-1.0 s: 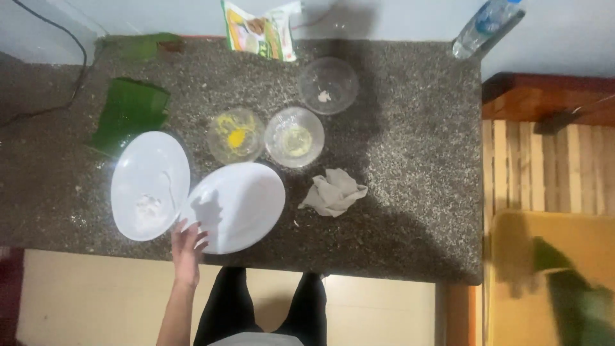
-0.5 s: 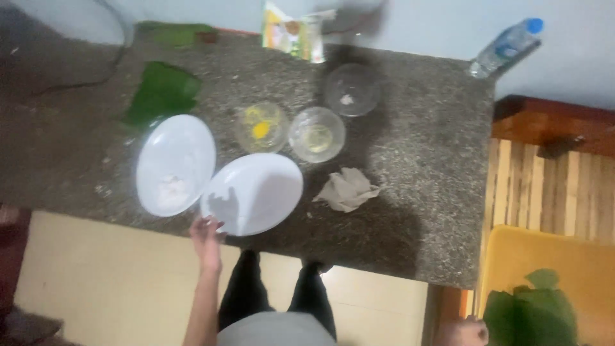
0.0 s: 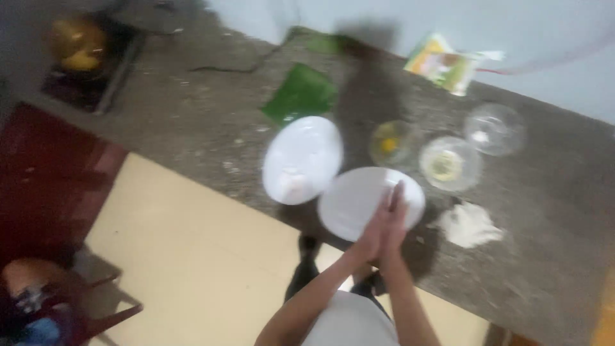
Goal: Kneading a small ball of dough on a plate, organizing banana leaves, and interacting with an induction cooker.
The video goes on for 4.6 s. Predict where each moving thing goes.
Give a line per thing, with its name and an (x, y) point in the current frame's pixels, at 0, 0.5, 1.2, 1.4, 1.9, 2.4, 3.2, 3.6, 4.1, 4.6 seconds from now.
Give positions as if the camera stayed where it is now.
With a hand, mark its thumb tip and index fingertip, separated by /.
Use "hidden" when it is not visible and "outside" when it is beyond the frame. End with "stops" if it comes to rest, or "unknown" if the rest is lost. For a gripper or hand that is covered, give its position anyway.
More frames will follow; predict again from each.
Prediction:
golden metal pot with two handles: (77, 43) (77, 43) (77, 43) (77, 43) (77, 43) (77, 43) (77, 43) (77, 43) (77, 43) (105, 23)
left hand: (380, 222)/(376, 200) (311, 182)/(310, 169) (198, 160)/(205, 165) (191, 157)/(198, 160) (180, 157)/(187, 162) (142, 142)/(150, 144) (112, 92)/(120, 102) (95, 98)/(108, 109) (49, 59)/(59, 65) (76, 10)/(87, 20)
right hand: (401, 211)/(402, 193) (356, 196)/(370, 189) (316, 197)/(325, 209) (312, 210)/(313, 222) (320, 210)/(317, 211) (281, 197)/(288, 201) (110, 97)/(113, 77) (117, 101)/(117, 80) (119, 93)/(124, 80) (148, 39)/(160, 55)

